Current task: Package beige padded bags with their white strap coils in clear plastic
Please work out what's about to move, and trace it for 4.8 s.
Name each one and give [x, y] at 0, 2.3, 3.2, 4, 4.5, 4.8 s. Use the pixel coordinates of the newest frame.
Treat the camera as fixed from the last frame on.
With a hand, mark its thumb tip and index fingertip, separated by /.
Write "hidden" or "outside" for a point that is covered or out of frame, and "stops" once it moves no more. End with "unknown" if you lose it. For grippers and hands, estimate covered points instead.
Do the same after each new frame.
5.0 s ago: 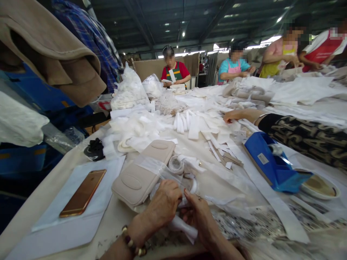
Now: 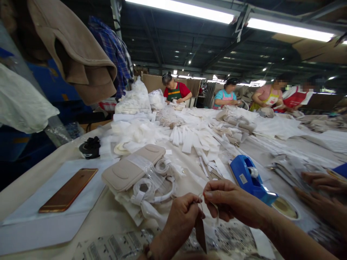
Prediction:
small hang tag with string: [201, 233] hidden hidden hidden [174, 229] [172, 221]
right hand: [204, 194]/[208, 204] [165, 203]/[166, 203] [169, 230]/[170, 230] [172, 214]/[167, 211] [172, 211]/[172, 213] [177, 206]/[177, 205]

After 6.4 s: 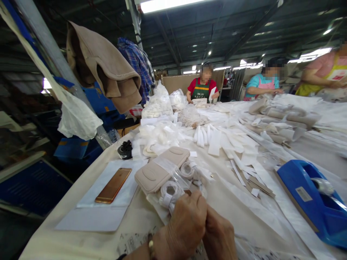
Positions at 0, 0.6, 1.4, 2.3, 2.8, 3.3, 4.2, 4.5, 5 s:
beige padded bag with white strap coils: [165, 175] [165, 175] [165, 175] [165, 175] [165, 175] [171, 175] [190, 198] [201, 216] [202, 220]
small hang tag with string: [192, 203] [189, 202] [170, 204] [177, 235] [198, 250] hidden hidden hidden hidden
left hand: [198, 211]/[205, 209] [194, 203]/[193, 206] [171, 204]/[173, 206] [168, 238]/[176, 236] unknown
right hand: [200, 210]/[194, 213] [198, 214]/[192, 207] [196, 214]/[194, 213] [186, 215]/[192, 214] [190, 220]/[190, 217] [204, 210]/[204, 207] [233, 203]/[229, 209] [245, 195]/[239, 197] [239, 211]/[239, 203]

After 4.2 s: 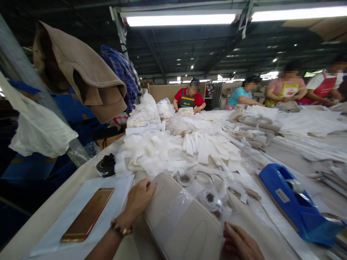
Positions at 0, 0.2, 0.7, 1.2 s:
beige padded bag with white strap coils: [183, 217] [196, 237] [197, 242] [195, 239]
left hand: [155, 185]/[153, 191] [149, 227]/[143, 237] [161, 208]/[162, 201] [161, 204]/[158, 195]
right hand: [227, 217]/[223, 223] [238, 206]/[231, 208] [233, 224]/[232, 214] [234, 225]/[233, 215]

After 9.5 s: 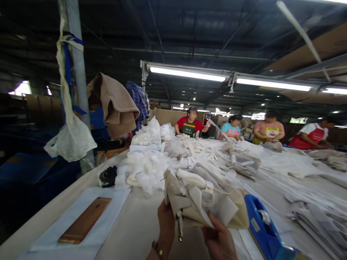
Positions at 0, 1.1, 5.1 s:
beige bag with white-wrapped handles: [203, 200] [201, 213] [176, 243]
right hand: [208, 213]/[213, 208] [206, 226]/[206, 227] [206, 235]/[199, 229]

